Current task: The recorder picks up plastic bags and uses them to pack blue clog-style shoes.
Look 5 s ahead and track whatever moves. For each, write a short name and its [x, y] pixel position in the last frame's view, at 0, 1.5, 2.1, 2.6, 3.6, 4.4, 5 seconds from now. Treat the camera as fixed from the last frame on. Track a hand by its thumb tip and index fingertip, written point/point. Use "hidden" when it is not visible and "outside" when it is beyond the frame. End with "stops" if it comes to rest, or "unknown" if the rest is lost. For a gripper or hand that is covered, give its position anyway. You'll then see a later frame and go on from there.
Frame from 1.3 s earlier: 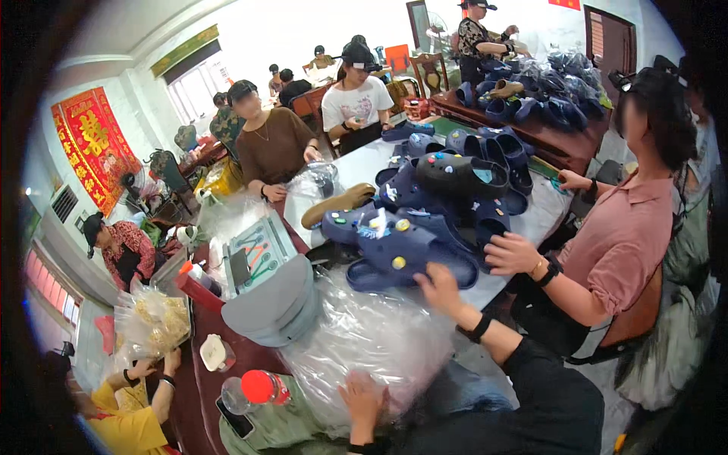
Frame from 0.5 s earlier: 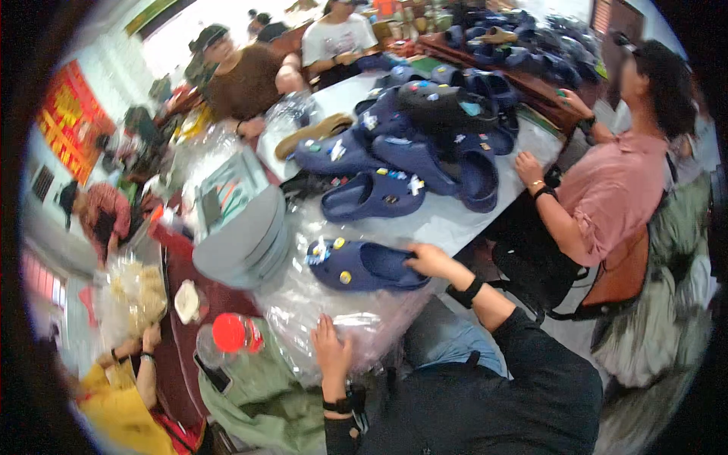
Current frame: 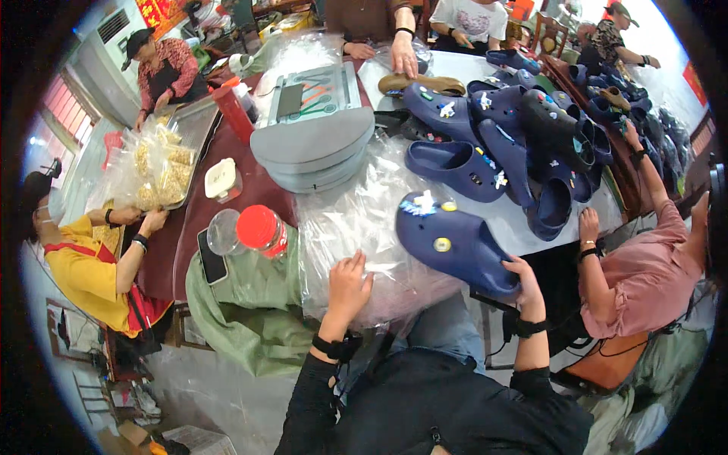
navy clog with NICE and yellow charms: [455, 245] [474, 293] [474, 322] [462, 324] [444, 298] [445, 269] [429, 255]
clear plastic bag: [370, 233] [370, 233] [385, 238] [392, 230] [384, 226] [390, 224] [389, 209]
left hand: [371, 277]/[362, 255] [406, 273]/[408, 250] [369, 264]/[351, 238] [399, 233]/[410, 218] [382, 260]/[393, 240] [391, 265]/[384, 266] [430, 276]/[436, 243]
right hand: [506, 263]/[498, 256] [526, 292]/[514, 275] [527, 303]/[511, 294] [518, 309]/[500, 301] [490, 315]/[479, 306] [490, 303]/[492, 292] [470, 305]/[479, 280]

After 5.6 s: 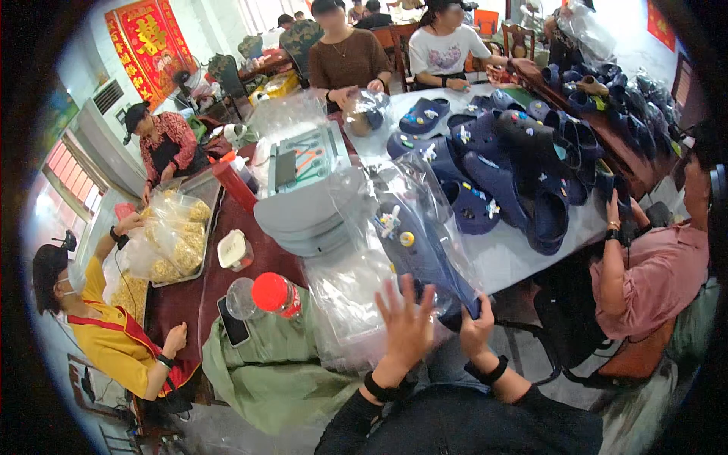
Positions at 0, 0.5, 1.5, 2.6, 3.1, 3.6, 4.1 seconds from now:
navy clog with NICE and yellow charms: [425, 257] [419, 259] [403, 253] [391, 268] [380, 277] [383, 266] [359, 286]
clear plastic bag: [409, 237] [408, 247] [405, 238] [411, 249] [393, 258] [391, 252] [382, 269]
left hand: [436, 311]/[434, 284] [425, 322]/[397, 293] [401, 302]/[394, 290] [417, 313]/[391, 288] [405, 309]/[371, 289] [417, 304]/[420, 286] [389, 305]/[391, 287]
right hand: [462, 308]/[475, 292] [453, 303]/[459, 292] [440, 303]/[449, 284] [436, 313]/[445, 295] [420, 325]/[430, 292] [413, 336]/[419, 306] [396, 341]/[391, 300]

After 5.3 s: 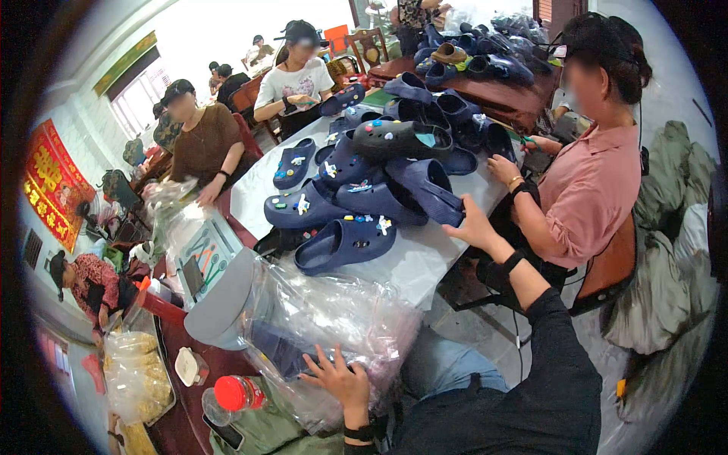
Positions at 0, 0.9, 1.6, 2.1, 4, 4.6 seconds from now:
navy clog with heel strap and charms: [429, 191] [440, 294] [423, 331] [425, 325] [366, 348] [359, 354]
clear plastic bag: [313, 330] [297, 332] [298, 336] [291, 333] stops
left hand: [350, 368]/[337, 348] [352, 348]/[345, 344] [327, 330]/[323, 316] [331, 328]/[330, 314] [350, 336]/[341, 324] [351, 341]/[342, 334]
right hand: [446, 227]/[461, 199] [533, 287]/[506, 251] [498, 369]/[491, 326] [503, 357]/[493, 306] [408, 386]/[391, 351] [399, 392]/[389, 362]

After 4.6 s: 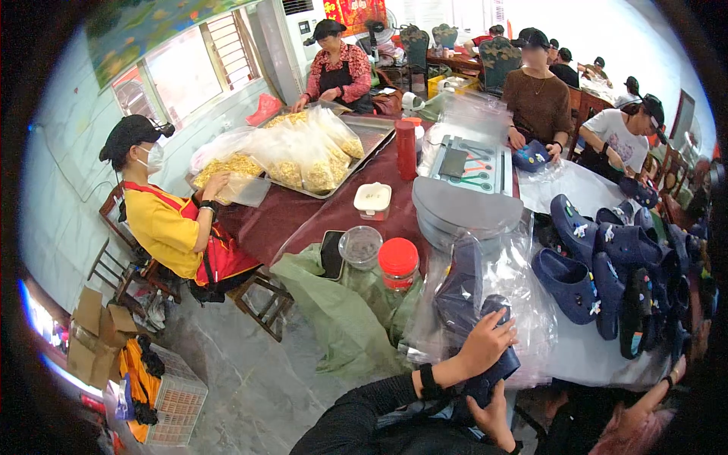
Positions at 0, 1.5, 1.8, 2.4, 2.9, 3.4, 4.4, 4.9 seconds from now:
navy clog with heel strap and charms: [491, 350] [488, 351] [477, 360] [477, 375] [496, 364] stops
clear plastic bag: [489, 284] [489, 292] [497, 292] [500, 293] [504, 288] [503, 295] [509, 323] [500, 324]
left hand: [512, 340]/[514, 329] [500, 339]/[507, 330] [499, 332]/[502, 322] [498, 342]/[510, 326] [472, 337]/[482, 318] [448, 337]/[442, 336] [443, 362]/[440, 362] [435, 370]/[434, 368]
right hand: [468, 400]/[492, 378] [478, 375]/[490, 359] [476, 383]/[486, 389] [502, 338]/[511, 331] [518, 350]/[518, 354] [524, 364]/[523, 371] [517, 389]/[521, 392] [517, 383]/[518, 389]

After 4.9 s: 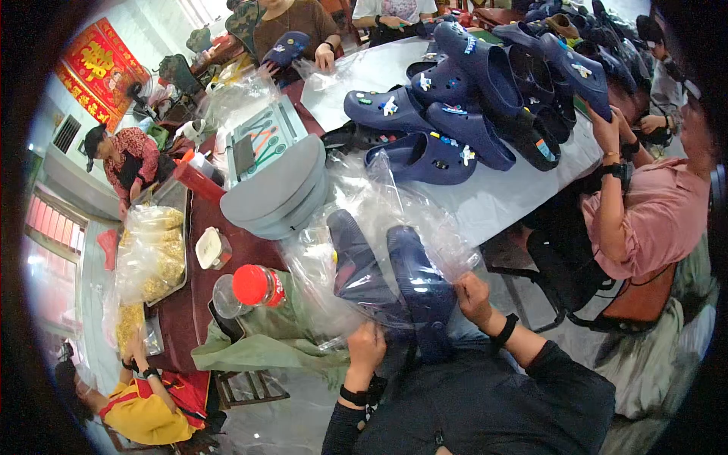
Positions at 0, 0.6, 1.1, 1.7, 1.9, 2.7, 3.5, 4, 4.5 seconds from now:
navy clog with NICE and yellow charms: [358, 265] [364, 261] [364, 259] [356, 257] [350, 257] [348, 254] [337, 256] [291, 245] [303, 282]
navy clog with heel strap and charms: [421, 288] [414, 284] [411, 291] [399, 287] [399, 284] [401, 284] [400, 278] [354, 221] [374, 281]
clear plastic bag: [389, 250] [391, 253] [392, 257] [376, 243] [369, 248] [378, 240] [365, 234] [348, 232] [348, 289]
left hand: [378, 330]/[376, 329] [385, 342]/[381, 333] [383, 345]/[380, 335] [390, 322]/[376, 313] [381, 318]/[362, 316] [368, 304]/[343, 297] [339, 294]/[331, 293] [267, 272]/[266, 275] [230, 275]/[225, 284]
right hand: [453, 284]/[460, 287] [451, 312]/[453, 314] [448, 320]/[456, 322] [414, 272]/[421, 277] [411, 286]/[421, 286] [425, 284]/[425, 264] [425, 232]/[426, 224] [422, 169]/[433, 182] [444, 159]/[456, 174]

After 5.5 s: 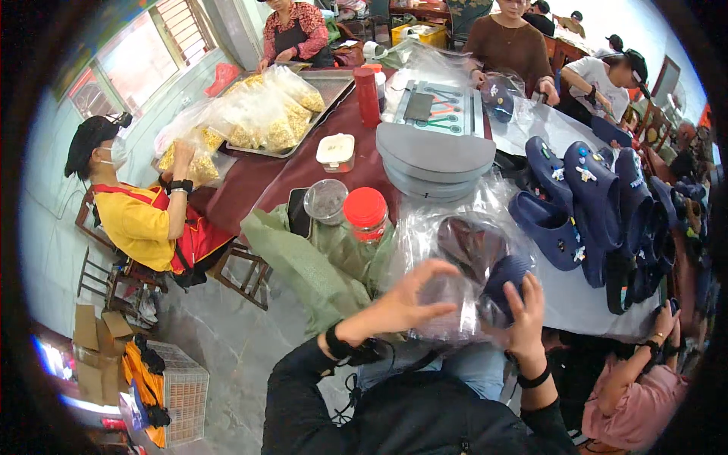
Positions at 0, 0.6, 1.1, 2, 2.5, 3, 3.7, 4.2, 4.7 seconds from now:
navy clog with NICE and yellow charms: [469, 253] [476, 251] [322, 297] hidden hidden hidden hidden hidden hidden
navy clog with heel strap and charms: [506, 287] [532, 236] [343, 315] hidden hidden hidden hidden hidden hidden
clear plastic bag: [478, 271] [493, 242] [326, 301] hidden hidden hidden hidden hidden hidden
navy clog with blue flower charm: [594, 193] [594, 193] [594, 193] [594, 193] [577, 211] [532, 287] [500, 346] [494, 339] [493, 331]
left hand: [454, 308]/[453, 277] [321, 338]/[321, 332] [308, 342]/[316, 335] [426, 307]/[435, 294] [426, 313]/[435, 290] [422, 296]/[435, 281] [414, 247]/[417, 229] [430, 261]/[429, 246] [442, 271]/[438, 253]
right hand: [488, 319]/[504, 285] [543, 310]/[579, 272] [342, 341]/[334, 303] [555, 249]/[563, 245] [569, 253]/[574, 250] [570, 326]/[562, 323] [558, 355]/[550, 343] [546, 355]/[544, 339] [542, 350]/[540, 337]

